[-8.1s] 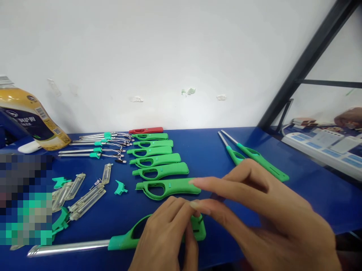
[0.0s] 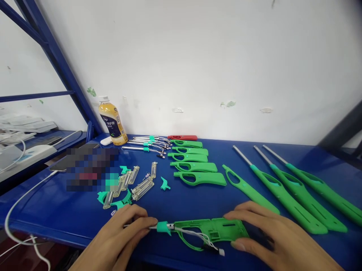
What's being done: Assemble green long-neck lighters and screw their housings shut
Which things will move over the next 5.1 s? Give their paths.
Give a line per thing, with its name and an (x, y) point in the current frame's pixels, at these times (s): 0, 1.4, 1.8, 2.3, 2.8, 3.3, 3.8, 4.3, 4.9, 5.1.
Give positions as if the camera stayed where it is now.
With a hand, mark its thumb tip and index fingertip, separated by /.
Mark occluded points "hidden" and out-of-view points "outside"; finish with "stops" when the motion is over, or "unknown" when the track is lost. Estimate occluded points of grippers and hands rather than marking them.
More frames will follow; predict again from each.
metal nozzle tube with teal collar and wires: (163, 227) (159, 228) (156, 226) (154, 226) (154, 227) (154, 227) (156, 228) (157, 227) (163, 224) (161, 224)
teal plastic trigger: (165, 184) (165, 184) (165, 184) (165, 184) (165, 184) (165, 184) (165, 184) (165, 185) (185, 220) (199, 233)
left hand: (141, 228)/(157, 222) (162, 230)/(167, 223) (154, 229)/(174, 221) (153, 234)/(173, 222) (154, 228)/(172, 223) (153, 229)/(171, 222) (144, 212)/(157, 207) (157, 179)/(164, 180) (171, 207)/(182, 211) (177, 221)/(195, 227)

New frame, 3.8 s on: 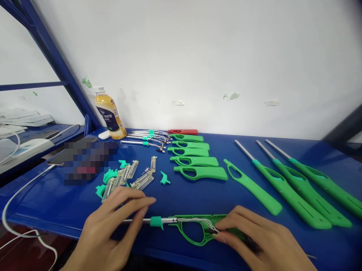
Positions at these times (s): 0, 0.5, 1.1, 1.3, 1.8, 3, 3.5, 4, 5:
metal nozzle tube with teal collar and wires: (156, 221) (156, 221) (162, 218) (161, 219) (159, 220) (158, 214) stops
teal plastic trigger: (165, 178) (165, 180) (186, 215) (200, 227) (202, 226) (206, 224) stops
left hand: (143, 207)/(156, 201) (157, 173)/(164, 174) (170, 201)/(182, 206) (177, 215)/(196, 222) (182, 219)/(199, 222) (182, 212)/(198, 221) (182, 209)/(200, 216) (183, 209)/(201, 215) (197, 223)/(204, 217)
right hand: (219, 231)/(215, 233) (220, 230)/(212, 228) (224, 225)/(214, 227) (223, 225)/(215, 227) (222, 226)/(215, 230) (221, 229)/(214, 234) (220, 230)/(215, 233) (221, 229)/(216, 233) (224, 229)/(216, 234)

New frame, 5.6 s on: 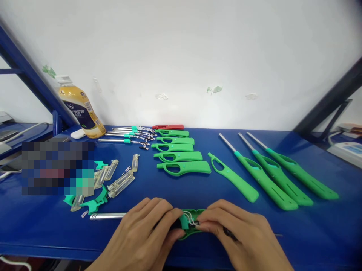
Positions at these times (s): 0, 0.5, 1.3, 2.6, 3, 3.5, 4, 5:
metal nozzle tube with teal collar and wires: (137, 215) (138, 215) (137, 215) (135, 216) (135, 218) (133, 220) stops
left hand: (176, 223)/(184, 216) (174, 221)/(184, 220) (175, 222)/(183, 220) (176, 222)/(184, 216) (176, 222)/(184, 218) (173, 221)/(187, 214) (173, 220)/(189, 212) (158, 215)/(187, 214)
right hand: (204, 221)/(198, 228) (202, 225)/(194, 232) (200, 225)/(195, 229) (204, 216)/(197, 220) (206, 221)/(197, 224) (206, 225)/(192, 223) (203, 220)/(193, 221) (199, 221)/(196, 221)

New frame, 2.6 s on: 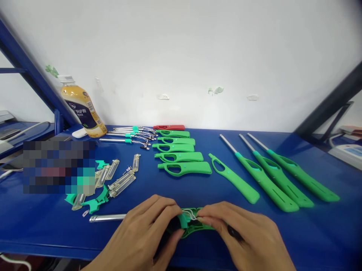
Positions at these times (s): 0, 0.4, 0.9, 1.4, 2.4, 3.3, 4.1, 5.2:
metal nozzle tube with teal collar and wires: (136, 216) (136, 217) (134, 219) (134, 220) (133, 221) (132, 222) (135, 218) (136, 218)
left hand: (177, 223)/(185, 217) (177, 222)/(184, 219) (174, 222)/(188, 214) (174, 220)/(190, 213) (159, 215)/(188, 214) (152, 222)/(182, 219) stops
right hand: (205, 216)/(198, 221) (207, 221)/(198, 225) (207, 226)/(193, 223) (204, 221)/(194, 221) (200, 222)/(197, 222) (207, 225)/(193, 226) (204, 219)/(191, 224) (205, 219)/(192, 226)

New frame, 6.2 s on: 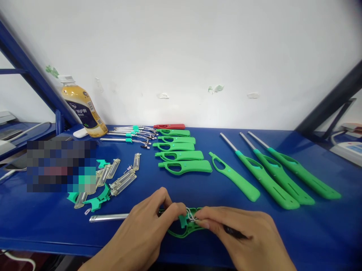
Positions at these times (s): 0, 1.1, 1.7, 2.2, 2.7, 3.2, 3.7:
left hand: (151, 222)/(181, 216) (161, 213)/(188, 212) (168, 214)/(188, 212) (171, 217)/(189, 216) (175, 220)/(187, 220) (177, 221)/(184, 222) (179, 221)/(184, 218)

